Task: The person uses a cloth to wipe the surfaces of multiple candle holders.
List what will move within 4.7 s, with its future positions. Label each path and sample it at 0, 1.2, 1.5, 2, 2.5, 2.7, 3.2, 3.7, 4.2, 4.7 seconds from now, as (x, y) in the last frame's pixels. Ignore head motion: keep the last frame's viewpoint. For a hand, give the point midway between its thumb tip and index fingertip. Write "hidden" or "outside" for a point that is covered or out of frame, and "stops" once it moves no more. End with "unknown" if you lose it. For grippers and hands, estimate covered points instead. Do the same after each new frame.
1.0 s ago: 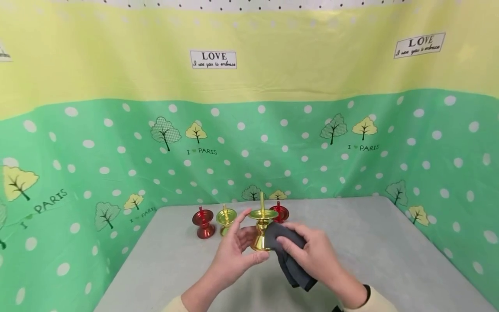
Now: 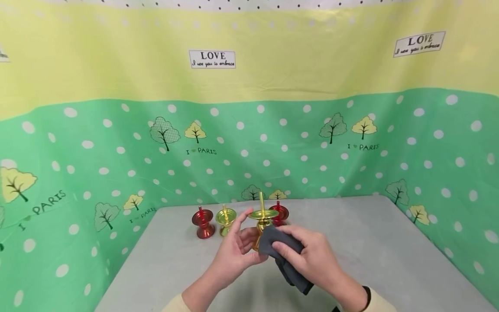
right hand: (273, 238) (273, 233) (276, 231) (275, 235) (278, 233) (275, 236) (280, 232) (279, 229) (273, 235) (274, 236)

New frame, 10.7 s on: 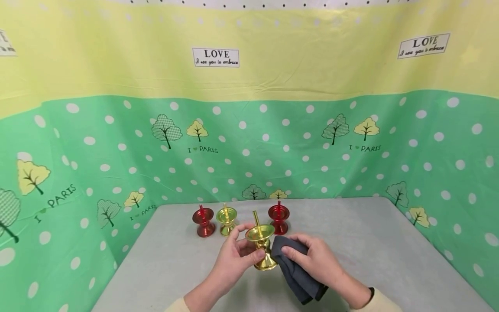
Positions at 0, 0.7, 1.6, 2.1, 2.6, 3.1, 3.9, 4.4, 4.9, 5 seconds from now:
gold candle holder: (262, 244) (253, 235) (252, 220) (254, 217) stops
red candle holder: (278, 218) (278, 218) (278, 218) (278, 218) (278, 218) (278, 218) (279, 217) (280, 218) (270, 224) (267, 224)
dark gray cloth: (297, 269) (306, 266) (322, 262) (332, 262) (332, 263) (335, 263) (336, 261) (336, 260) (332, 247) (324, 241)
left hand: (257, 239) (247, 230) (249, 220) (250, 217) (248, 216) (257, 231) (275, 214) (279, 215) (276, 223) (273, 225)
right hand: (280, 248) (290, 245) (308, 240) (318, 239) (318, 241) (321, 240) (322, 238) (323, 238) (322, 227) (314, 226)

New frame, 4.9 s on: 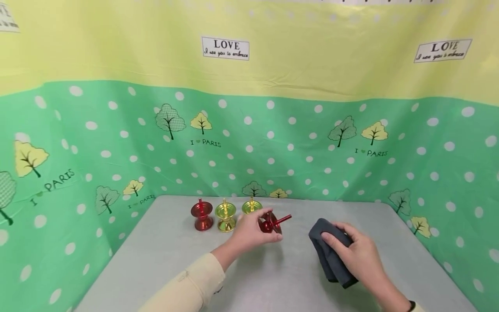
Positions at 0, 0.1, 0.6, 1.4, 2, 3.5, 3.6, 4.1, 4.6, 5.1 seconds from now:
red candle holder: (271, 224) (267, 224) (268, 234) (252, 234) (262, 243) (263, 251) (263, 248) (263, 242) (262, 247) (260, 252)
dark gray cloth: (331, 251) (324, 245) (294, 231) (310, 232) (285, 244) (292, 261) (289, 258) (281, 255) (288, 263) (287, 261)
left hand: (275, 223) (272, 225) (277, 238) (258, 234) (265, 230) (266, 242) (265, 234) (265, 232) (262, 237) (260, 234)
right hand: (323, 230) (314, 229) (280, 238) (301, 234) (280, 241) (279, 251) (279, 249) (272, 249) (278, 249) (280, 253)

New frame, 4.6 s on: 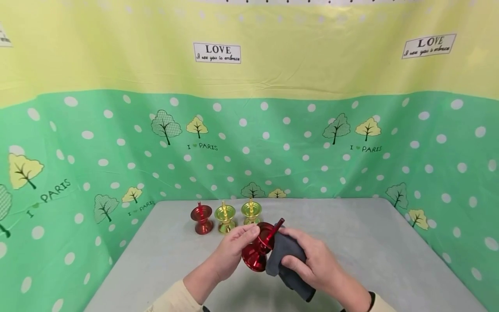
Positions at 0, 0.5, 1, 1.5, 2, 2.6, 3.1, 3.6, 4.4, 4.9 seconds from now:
red candle holder: (261, 246) (260, 251) (264, 245) (259, 247) (259, 242) (263, 245) (258, 255) (255, 255) (254, 262) (259, 242)
dark gray cloth: (288, 261) (287, 259) (283, 248) (282, 256) (279, 256) (281, 248) (281, 256) (277, 260) (285, 269) (282, 267)
left hand: (261, 236) (259, 234) (265, 231) (263, 235) (263, 235) (261, 230) (258, 240) (262, 241) (260, 247) (255, 226)
right hand: (277, 248) (279, 252) (274, 243) (270, 250) (269, 248) (274, 245) (271, 254) (267, 258) (272, 263) (274, 238)

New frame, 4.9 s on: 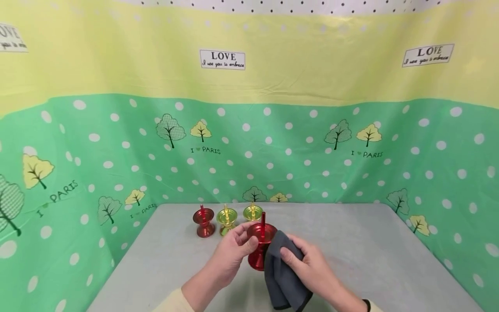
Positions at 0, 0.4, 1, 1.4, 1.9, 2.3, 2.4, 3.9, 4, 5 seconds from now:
red candle holder: (261, 244) (265, 236) (266, 243) (269, 235) (268, 245) (268, 239) stops

